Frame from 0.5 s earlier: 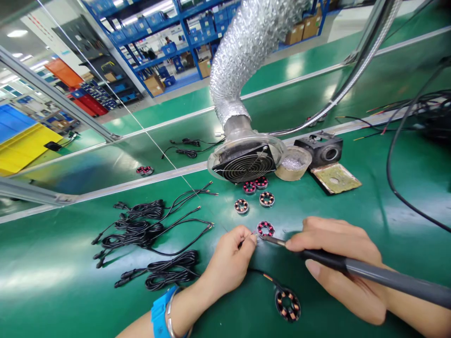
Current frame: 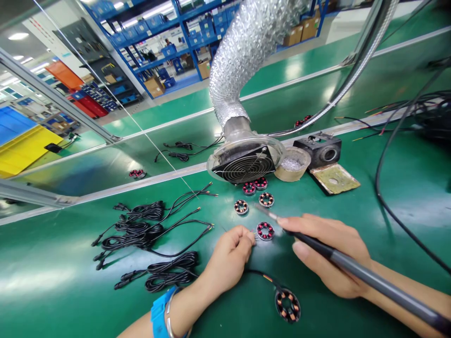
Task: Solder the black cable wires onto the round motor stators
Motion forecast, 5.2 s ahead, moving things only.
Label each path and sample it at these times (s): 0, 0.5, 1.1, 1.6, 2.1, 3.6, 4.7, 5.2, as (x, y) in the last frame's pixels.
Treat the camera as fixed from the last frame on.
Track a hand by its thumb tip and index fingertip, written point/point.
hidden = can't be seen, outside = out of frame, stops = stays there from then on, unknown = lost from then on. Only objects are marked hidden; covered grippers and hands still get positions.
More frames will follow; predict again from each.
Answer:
soldering iron: (337, 258) (289, 246) (290, 256) (283, 251) (306, 257) (157, 127) hidden hidden
red-wound motor stator: (265, 231) (268, 233) hidden hidden (283, 265) hidden hidden hidden
bundled black cable: (173, 263) (172, 264) (170, 263) (175, 264) (185, 268) (91, 135) (126, 146) (126, 146)
bundled black cable: (169, 280) (169, 280) (169, 280) (169, 280) (182, 283) (80, 141) hidden hidden
bundled black cable: hidden hidden hidden hidden hidden hidden (46, 214) (140, 282)
bundled black cable: hidden hidden hidden hidden hidden hidden (50, 208) (129, 283)
thin solder wire: (173, 167) (167, 166) (156, 150) stops
left hand: (255, 232)/(254, 247) (253, 236)/(250, 246) (264, 247)/(261, 261) (261, 291)/(274, 262) (178, 260)/(184, 257) (110, 151)/(107, 144) outside (208, 275)/(213, 266)
right hand: (298, 244)/(280, 227) (270, 240)/(259, 234) (272, 248)/(262, 253) (272, 241)/(258, 238) (283, 264)/(277, 250) (158, 134)/(161, 125) unknown

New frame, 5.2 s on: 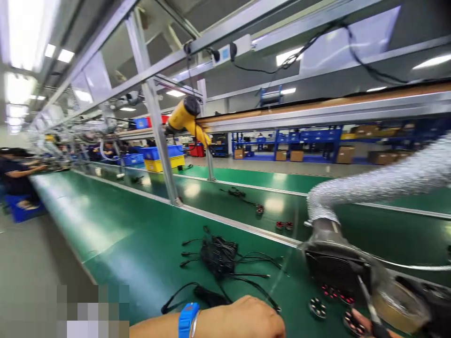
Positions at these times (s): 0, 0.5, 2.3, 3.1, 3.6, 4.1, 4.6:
bundled black cable: (210, 299) hidden (206, 316) stops
bundled black cable: (206, 292) hidden (217, 298) stops
red-wound motor stator: (280, 225) (284, 225) hidden hidden outside outside outside
red-wound motor stator: (289, 226) (286, 227) hidden hidden outside stops
thin solder wire: (265, 209) (265, 209) (265, 209) (265, 209) (275, 202) (272, 203) (292, 203)
left hand: outside (286, 225)/(283, 218) unknown

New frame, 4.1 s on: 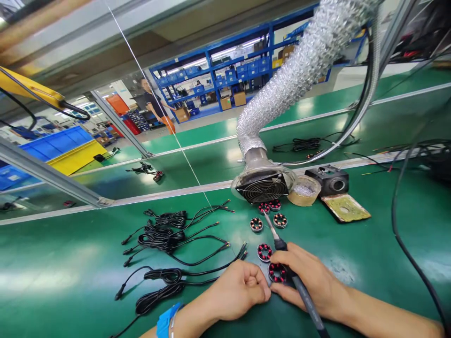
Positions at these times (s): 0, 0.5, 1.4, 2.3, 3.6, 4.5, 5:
soldering iron: (296, 280) (294, 277) (299, 284) (297, 269) (297, 281) (296, 277) (317, 279)
bundled black cable: (159, 297) (159, 297) (182, 298) (180, 301) (178, 300) (168, 300) (170, 301)
thin solder wire: (187, 160) (199, 153) (205, 144) (186, 154) (190, 170) (205, 176) (206, 180)
left hand: (275, 299)/(265, 300) (253, 273)/(249, 287) (262, 286)/(260, 290) (264, 260)/(264, 274) (265, 267)/(264, 280) (262, 253)/(261, 262) (260, 263)/(259, 271)
right hand: (279, 280)/(273, 264) (281, 285)/(273, 265) (282, 281)/(276, 279) (273, 264)/(272, 253) (278, 269)/(268, 265) (285, 276)/(269, 258) (297, 267)/(280, 255)

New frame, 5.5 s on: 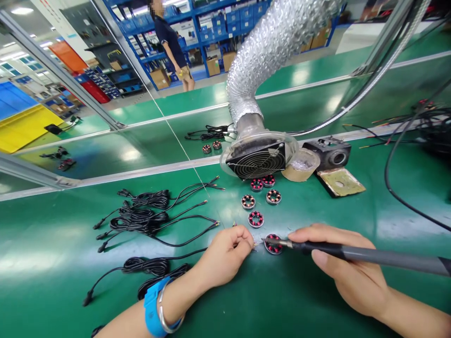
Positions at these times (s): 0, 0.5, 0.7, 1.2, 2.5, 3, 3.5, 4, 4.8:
soldering iron: (349, 253) (344, 255) (343, 260) (350, 265) (291, 264) (290, 250) (332, 258) (345, 267) (349, 274)
thin solder wire: (186, 155) (186, 157) (186, 158) (187, 158) (182, 158) (180, 163) (176, 156) (179, 158) (180, 158)
right hand: (310, 247)/(293, 242) (308, 250)/(290, 247) (307, 257)/(289, 252) (314, 261)/(294, 251) (275, 258)/(259, 247) (272, 241)/(261, 229) (296, 245)/(279, 223) (311, 261)/(294, 257) (316, 267)/(295, 257)

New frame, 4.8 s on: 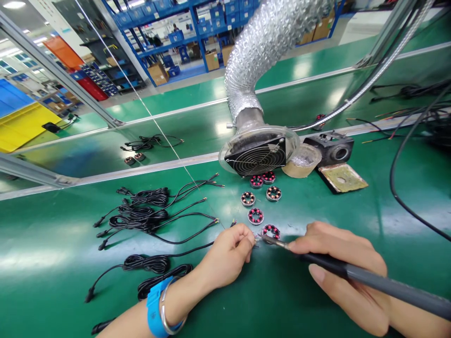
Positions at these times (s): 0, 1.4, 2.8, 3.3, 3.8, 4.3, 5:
soldering iron: (351, 272) (348, 288) (295, 262) (294, 267) (293, 256) (291, 244) (344, 255)
left hand: (255, 236)/(252, 249) (251, 239)/(252, 249) (257, 241)/(254, 257) (260, 239)/(256, 257) (256, 236)/(256, 250) (254, 232)/(251, 245) (253, 232)/(250, 243)
right hand: (316, 265)/(295, 255) (314, 278)/(290, 265) (273, 244)/(261, 245) (272, 248)/(259, 247) (276, 244)/(261, 242) (271, 241)/(260, 229) (309, 250)/(293, 242)

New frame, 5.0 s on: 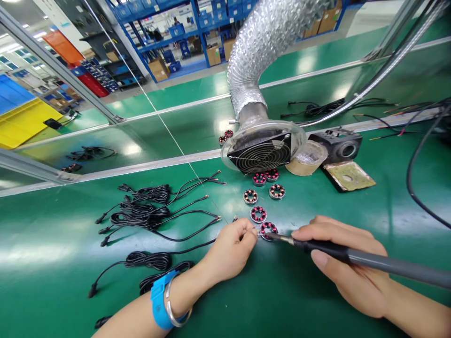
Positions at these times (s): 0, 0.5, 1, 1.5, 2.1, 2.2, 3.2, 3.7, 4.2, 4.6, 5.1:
soldering iron: (352, 256) (352, 258) (357, 266) (363, 254) (409, 214) (349, 245) (286, 254) (295, 255) (284, 246) (285, 247) (288, 248)
bundled black cable: (163, 278) (164, 278) (164, 277) (163, 278) (157, 283) (156, 284) (159, 281) (153, 290) stops
red-wound motor stator: (268, 231) (268, 231) (268, 231) (268, 231) (268, 231) (268, 231) (274, 238) (277, 242) (306, 310) stops
red-wound motor stator: (259, 214) (259, 214) (259, 214) (259, 214) (259, 214) (259, 214) (259, 214) (259, 214) (261, 222) (262, 235) (266, 239)
thin solder wire: (182, 153) (182, 154) (183, 153) (181, 151) (171, 145) (172, 146) (191, 140) (176, 143) (165, 142) (167, 142) (177, 145)
left hand: (256, 230)/(253, 242) (256, 230)/(253, 242) (257, 231)/(252, 242) (257, 230)/(252, 242) (254, 228)/(251, 240) (255, 232)/(250, 240) (258, 252)/(262, 258) (243, 223)/(252, 224) (247, 227)/(255, 234) (252, 229)/(251, 235) (244, 229)/(242, 239)
right hand: (315, 250)/(298, 242) (314, 252)/(297, 245) (319, 257)/(300, 249) (323, 245)/(305, 233) (357, 180)/(355, 163) (312, 219)/(304, 216) (268, 239)/(256, 237) (274, 247)/(266, 238) (264, 230)/(263, 214) (272, 247)/(259, 225) (275, 248)/(260, 230)

